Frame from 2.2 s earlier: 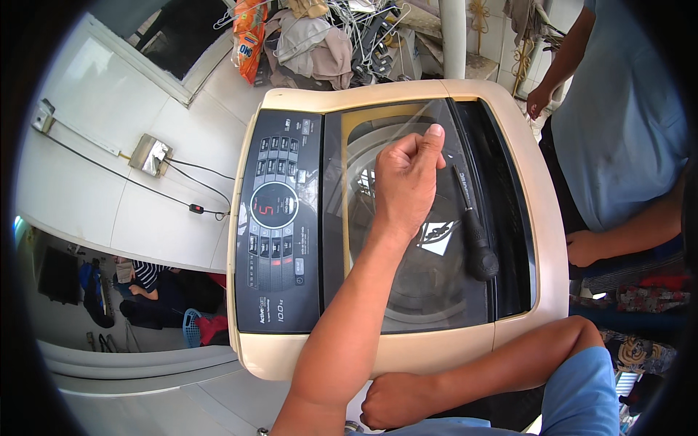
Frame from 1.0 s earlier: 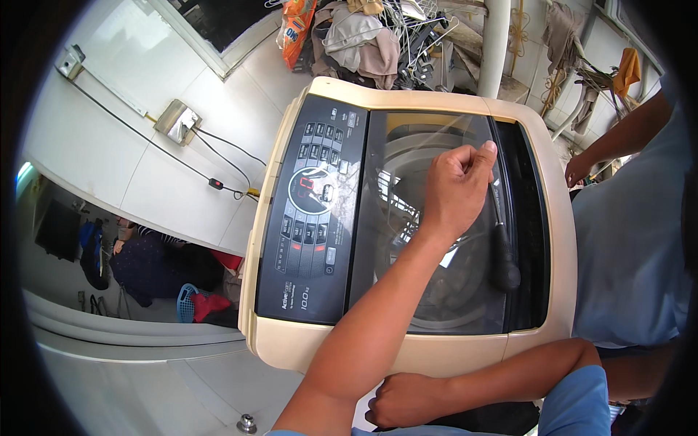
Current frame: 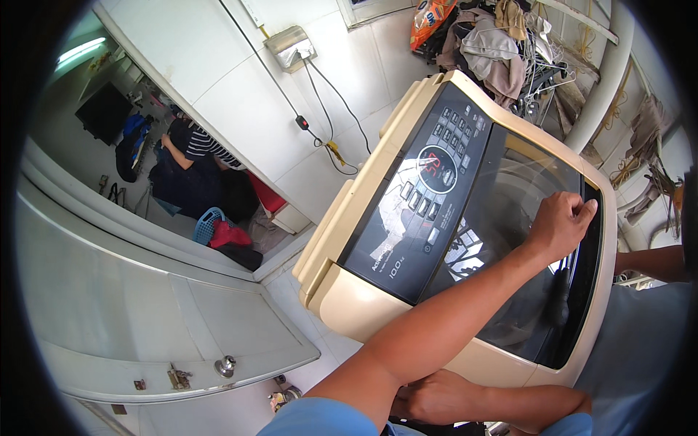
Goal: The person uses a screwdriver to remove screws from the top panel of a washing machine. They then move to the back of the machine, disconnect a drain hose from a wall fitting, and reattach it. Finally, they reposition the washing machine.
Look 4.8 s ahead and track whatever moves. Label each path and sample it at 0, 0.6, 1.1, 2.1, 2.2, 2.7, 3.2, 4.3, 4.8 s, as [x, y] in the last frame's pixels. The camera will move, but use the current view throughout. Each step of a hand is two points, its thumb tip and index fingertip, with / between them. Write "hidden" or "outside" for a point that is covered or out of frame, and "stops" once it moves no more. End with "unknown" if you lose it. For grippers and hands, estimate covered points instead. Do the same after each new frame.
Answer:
left hand: [593, 201]/[574, 224] [597, 208]/[583, 221] [600, 217]/[587, 227] [587, 212]/[560, 223] [587, 211]/[560, 224] [579, 184]/[565, 195] [571, 170]/[560, 190] [588, 221]/[562, 232] [590, 223]/[567, 234]
right hand: [407, 410]/[395, 405] [417, 413]/[417, 408] [428, 412]/[426, 406] [382, 411]/[391, 406] [384, 407]/[387, 404] [373, 395]/[371, 393] [372, 397]/[370, 396] [401, 407]/[403, 403] [405, 411]/[413, 404]

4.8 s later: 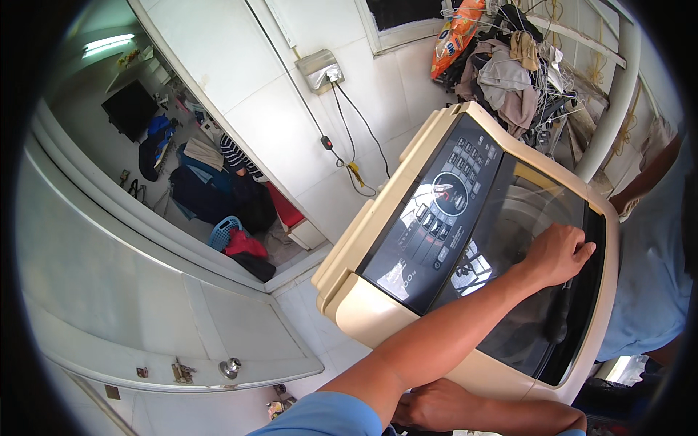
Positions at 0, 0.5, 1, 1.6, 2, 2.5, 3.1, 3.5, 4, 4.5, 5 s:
black-handled screwdriver: [562, 302] [562, 302] [562, 302] [562, 302] [562, 302] [562, 302] [562, 302] [559, 305] [583, 221] [573, 216] [576, 239]
left hand: [590, 245]/[568, 256] [592, 246]/[569, 255] [589, 249]/[562, 257] [586, 248]/[560, 256] [587, 248]/[560, 256] [586, 248]/[561, 256] [577, 294]/[561, 289] [566, 321]/[552, 312] [585, 248]/[580, 217] [579, 246]/[575, 217] [580, 265]/[570, 245]
right hand: [404, 419]/[412, 414] [401, 417]/[404, 411] [385, 415]/[388, 412] [379, 411]/[384, 408] [381, 410]/[380, 411] [382, 411]/[382, 411] [382, 411]/[382, 410] [383, 412]/[383, 411] [384, 412]/[383, 409] [381, 413]/[383, 411] [371, 413]/[377, 402]

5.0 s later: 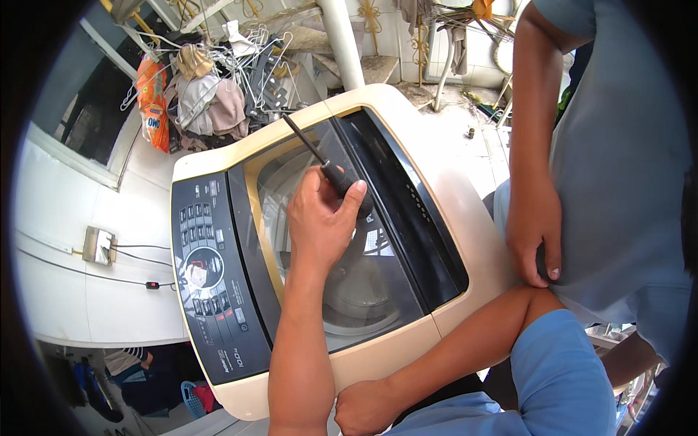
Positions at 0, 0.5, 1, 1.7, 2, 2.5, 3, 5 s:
black-handled screwdriver: [330, 172] [342, 192] [350, 204] [367, 216] [334, 210] [341, 228] hidden hidden
white and yellow printed plastic bag: hidden [404, 135] [404, 135] [404, 135] [404, 135] [404, 135] [404, 135] [387, 156]
left hand: [362, 183]/[338, 178] [363, 204]/[352, 200] [361, 215]/[312, 169] [376, 222]/[362, 196] [357, 226]/[334, 208] [366, 243]/[325, 233] [369, 254]/[326, 252] unknown
right hand: [365, 432]/[360, 422] [336, 429]/[334, 423] [321, 414]/[321, 409] [446, 350]/[442, 344] [483, 276]/[475, 276] [472, 173]/[474, 184] [483, 171]/[486, 176] [426, 150]/[428, 149]

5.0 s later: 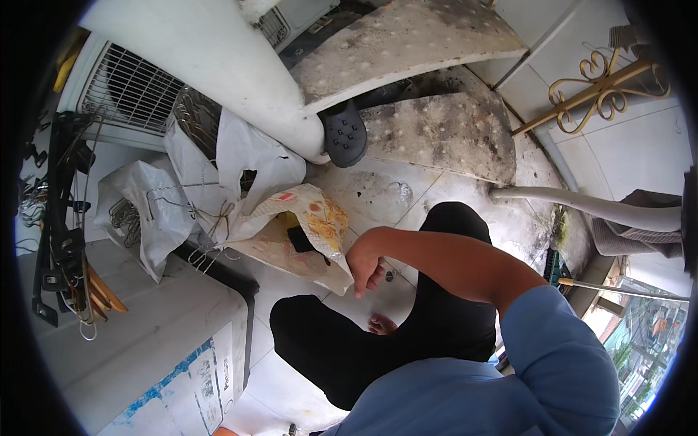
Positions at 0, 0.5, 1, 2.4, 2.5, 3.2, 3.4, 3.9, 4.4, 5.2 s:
white and yellow printed plastic bag: [300, 229] [313, 219] stops
right hand: [356, 300]/[373, 288] [325, 273]/[321, 266] [323, 293]/[318, 290] [381, 68]/[380, 65] [381, 68]/[380, 64] [373, 65]/[372, 60] [371, 66]/[370, 61] [380, 60]/[381, 55] [375, 46]/[382, 38] [357, 51]/[358, 44]

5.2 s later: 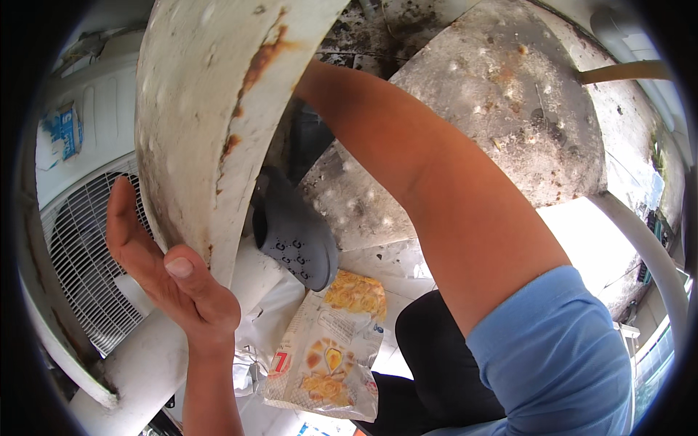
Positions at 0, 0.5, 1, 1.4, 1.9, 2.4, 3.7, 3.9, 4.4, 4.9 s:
grey corrugated drain hose: hidden hidden hidden hidden [321, 25] hidden hidden hidden hidden [321, 42]
right hand: [258, 59]/[254, 48] [255, 72]/[249, 65] [256, 77]/[252, 69] [255, 62]/[252, 52] [256, 63]/[257, 56] [246, 77]/[249, 75] [238, 98]/[236, 86] [239, 101]/[239, 88] [250, 96]/[253, 84] [255, 98]/[258, 89]

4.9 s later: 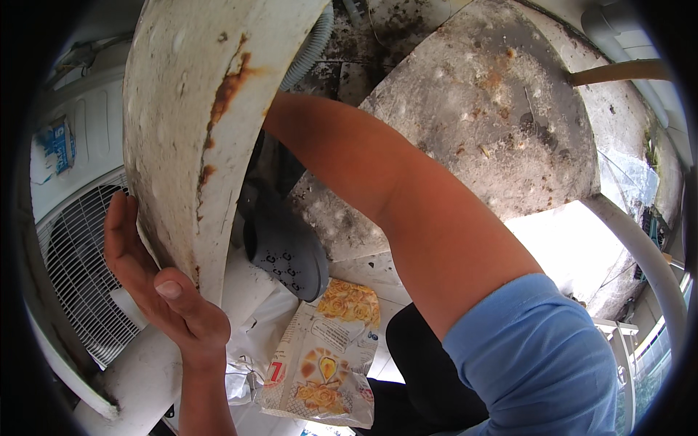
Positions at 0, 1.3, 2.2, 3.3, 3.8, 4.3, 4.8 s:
left hand: [161, 283]/[114, 203] [162, 286]/[115, 201] [162, 283]/[115, 201] [165, 283]/[116, 205] [175, 282]/[117, 196] [188, 270]/[118, 190] [183, 261]/[119, 185]
right hand: [246, 107]/[248, 98] [229, 101]/[229, 90] [227, 106]/[223, 90] [262, 94]/[262, 79] [274, 73]/[273, 58] [288, 68]/[289, 54] [288, 53]/[291, 39]

